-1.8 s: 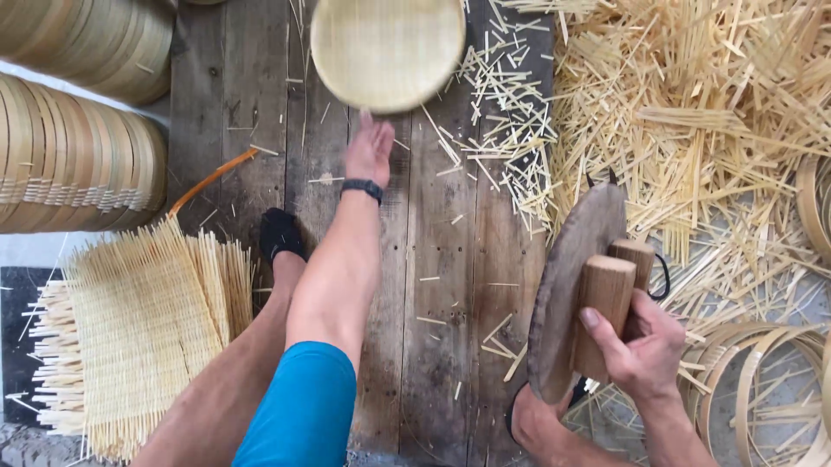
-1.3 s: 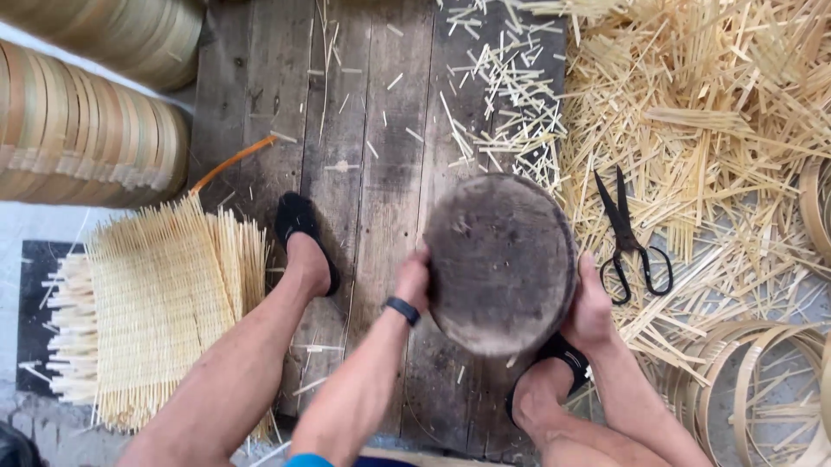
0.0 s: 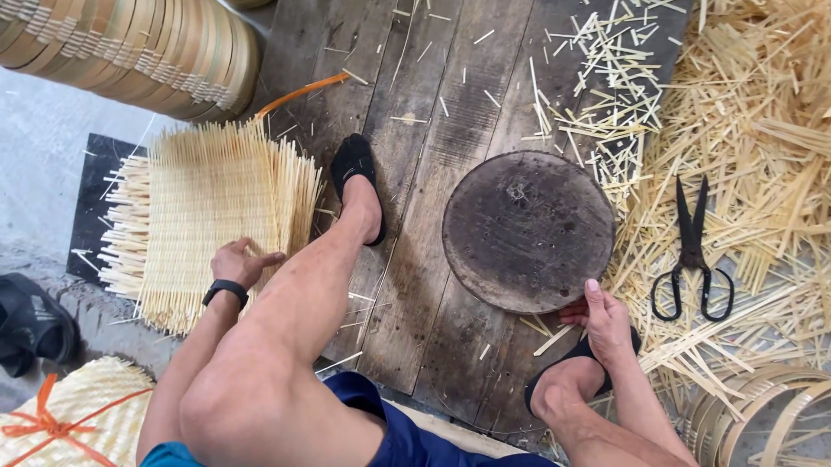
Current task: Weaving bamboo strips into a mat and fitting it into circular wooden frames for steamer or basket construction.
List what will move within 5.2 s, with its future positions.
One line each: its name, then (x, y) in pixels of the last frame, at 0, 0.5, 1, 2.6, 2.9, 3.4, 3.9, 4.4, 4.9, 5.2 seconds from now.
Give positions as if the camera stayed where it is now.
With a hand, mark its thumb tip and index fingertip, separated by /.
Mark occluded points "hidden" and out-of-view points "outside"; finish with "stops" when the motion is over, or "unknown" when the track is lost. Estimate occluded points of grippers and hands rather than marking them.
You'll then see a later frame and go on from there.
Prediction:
woven bamboo mat: (212, 221) (269, 80) (584, 227) (546, 202) (560, 206) stops
left hand: (280, 257)/(245, 240) (201, 232)/(219, 185) (542, 318)/(554, 286) (332, 140)/(356, 166) (382, 132)/(382, 142) (356, 164)/(378, 163) (365, 178)/(374, 180) (360, 170)/(370, 192) (361, 174)/(372, 199) (476, 174)/(451, 154)
right hand: (592, 283)/(572, 294) (637, 278)/(619, 275) (621, 268)/(618, 256) (617, 246)/(616, 240) (616, 250)/(626, 237) (620, 251)/(630, 241) (623, 248)/(633, 237) (621, 251)/(629, 239) (625, 253)/(634, 242) (624, 250)/(635, 243)

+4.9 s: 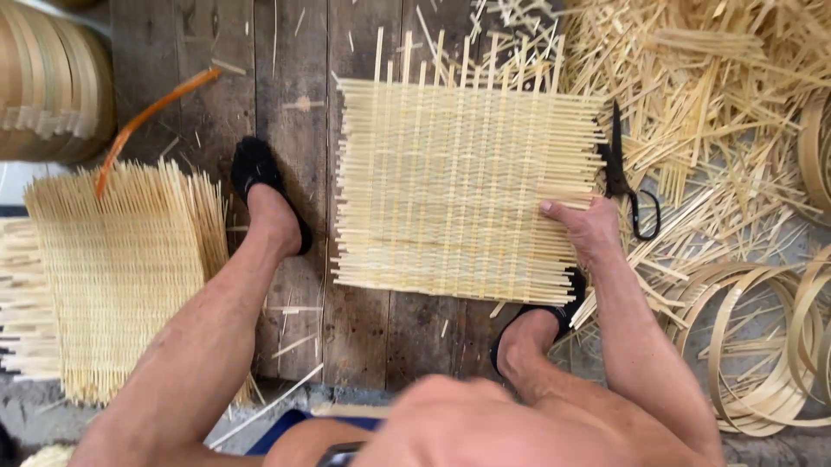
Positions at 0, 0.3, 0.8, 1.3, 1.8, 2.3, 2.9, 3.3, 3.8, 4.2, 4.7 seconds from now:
woven bamboo mat: (467, 189) (464, 184) (443, 189) (472, 174) (471, 181) (474, 170) (478, 174) (484, 172) (476, 168) (492, 181) (492, 181)
thin bamboo hoop: hidden hidden hidden hidden hidden hidden hidden hidden outside outside (631, 72)
left hand: (253, 179)/(277, 202) (363, 166)/(332, 147) (358, 119)/(326, 110) (280, 144)/(292, 166) (348, 150)/(310, 136) (380, 176)/(367, 171) (442, 259)/(437, 274) (445, 265)/(442, 263) (439, 263)/(436, 256) (477, 288)/(469, 302) (471, 179)/(500, 168)
right hand: (541, 208)/(548, 193) (540, 205)/(549, 194) (525, 203)/(533, 190) (551, 189)/(563, 173) (549, 198)/(557, 184) (550, 187)/(558, 177) (554, 191)/(559, 174) (553, 191)/(558, 173) (619, 188)/(647, 181) (752, 296)/(757, 289) (747, 250)/(725, 218)

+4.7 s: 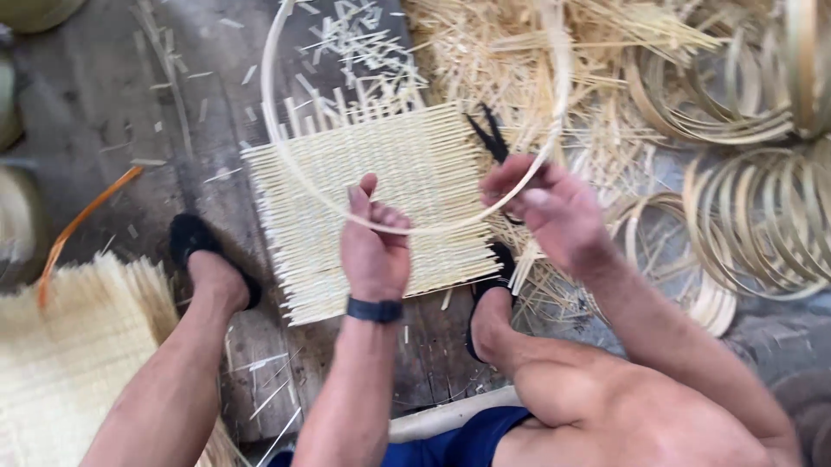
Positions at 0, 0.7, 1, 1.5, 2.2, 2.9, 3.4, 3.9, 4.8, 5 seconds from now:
woven bamboo mat: (377, 208) (365, 214) (357, 215) (349, 212) (347, 223) stops
thin bamboo hoop: (415, 91) (267, 27) (257, 14) outside (333, 202) (356, 208) (354, 188) (357, 214) stops
left hand: (355, 206)/(373, 189) (387, 250)/(374, 210) (387, 253)/(373, 214) (381, 251)/(367, 213) (220, 224)/(258, 210) (240, 213)/(254, 239) (239, 223)/(261, 247) (277, 239)/(266, 226) (291, 238)/(282, 229) (295, 241)/(286, 232)
right hand: (539, 187)/(519, 170) (412, 125)/(423, 109) (317, 55)/(341, 43) outside (454, 171)/(437, 164) (455, 128)/(471, 162) (479, 135)/(472, 171) (438, 190)/(439, 178) (435, 189)/(442, 180) (439, 190)/(447, 183)

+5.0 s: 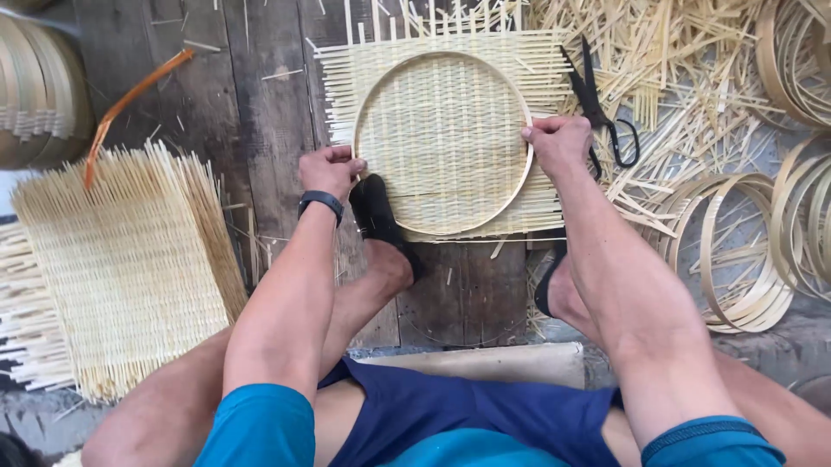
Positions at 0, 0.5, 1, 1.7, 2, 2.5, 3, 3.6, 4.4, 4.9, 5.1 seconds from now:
woven bamboo mat: (443, 137) (443, 137) (443, 99) (444, 111) (439, 100) (443, 117) (439, 125) (427, 126) (457, 108) (456, 137) (459, 133)
thin bamboo hoop: (443, 143) (441, 157) (443, 129) (441, 140) (440, 142) (440, 147) (436, 155) (424, 133) (438, 130) (441, 153) (442, 152)
left hand: (360, 165)/(351, 153) (356, 173)/(349, 164) (425, 52)/(417, 30) (425, 50)/(424, 43) (433, 48)/(425, 59) (435, 44)/(418, 75) (387, 68)/(379, 88) (325, 106)/(322, 112) (313, 124)/(338, 127) (355, 125)/(346, 123) (459, 142)/(376, 127)
right hand: (525, 135)/(535, 129) (525, 145)/(530, 140) (422, 232)/(416, 165) (429, 172)/(431, 126) (457, 61)/(457, 58) (493, 60)/(493, 94) (495, 71)/(492, 97) (624, 12)/(632, 30) (543, 124)/(538, 142) (560, 141)/(549, 141) (599, 148)/(610, 143)

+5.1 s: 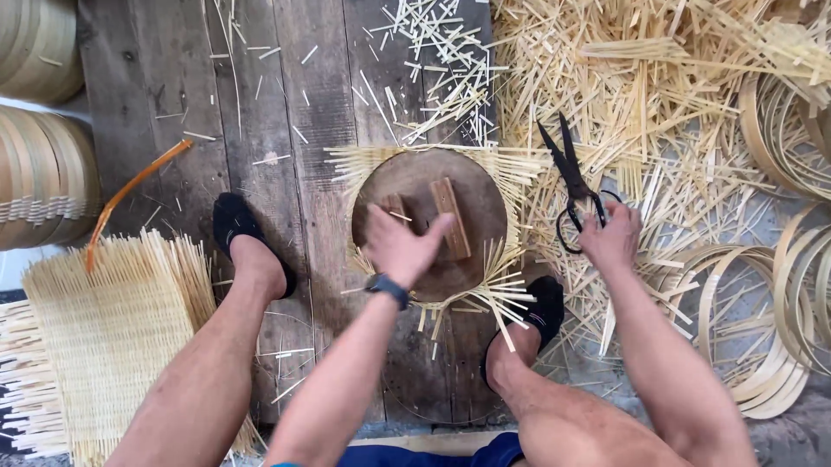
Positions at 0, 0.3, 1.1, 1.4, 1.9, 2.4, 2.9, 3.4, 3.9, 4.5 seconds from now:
large black scissors: (578, 188) (578, 197) (561, 196) (538, 213) (531, 216) (522, 184) (526, 183) (523, 185) (517, 185) (529, 193)
left hand: (446, 216)/(366, 201) (462, 229)/(383, 186) (428, 263)/(456, 199) (434, 270)/(454, 200) (491, 237)/(441, 180) (486, 231)/(463, 218) (474, 256)/(461, 236) (455, 274)/(452, 253) (479, 224)/(414, 190) (469, 260)/(431, 196)
right hand: (594, 214)/(607, 207) (585, 241)/(603, 218) (522, 224)/(522, 243) (518, 232)/(534, 259) (529, 239)/(561, 237) (539, 215)/(561, 205) (540, 205)/(563, 202) (540, 216)/(566, 198) (527, 212)/(555, 191) (541, 198)/(565, 201)

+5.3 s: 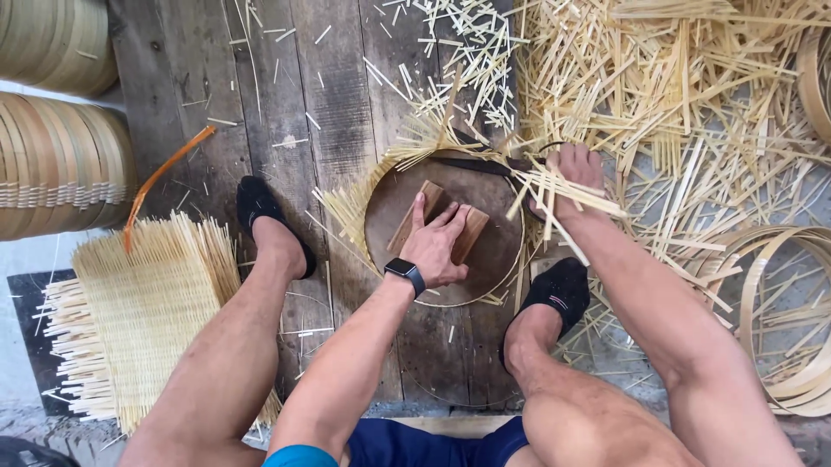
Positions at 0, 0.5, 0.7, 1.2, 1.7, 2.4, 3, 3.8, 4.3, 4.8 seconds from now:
large black scissors: (517, 169) (519, 175) (552, 181) (543, 177) (701, 147) (558, 185) (541, 175) (574, 173) (585, 166) (617, 156)
left hand: (466, 272)/(462, 204) (448, 271)/(468, 224) (439, 267)/(470, 233) (437, 263)/(461, 238) (480, 191)/(404, 189) (495, 217)/(427, 181) (492, 242)/(447, 179) (480, 262)/(459, 187) (469, 273)/(473, 197) (467, 145)/(463, 134)
right hand: (550, 201)/(567, 173) (563, 177)/(561, 167) (573, 192)/(585, 192) (573, 184)/(587, 191) (675, 153)/(677, 178) (572, 202)/(599, 205) (555, 196)/(592, 173) (584, 195)/(613, 194) (589, 190)/(615, 197) (551, 215)/(564, 209)

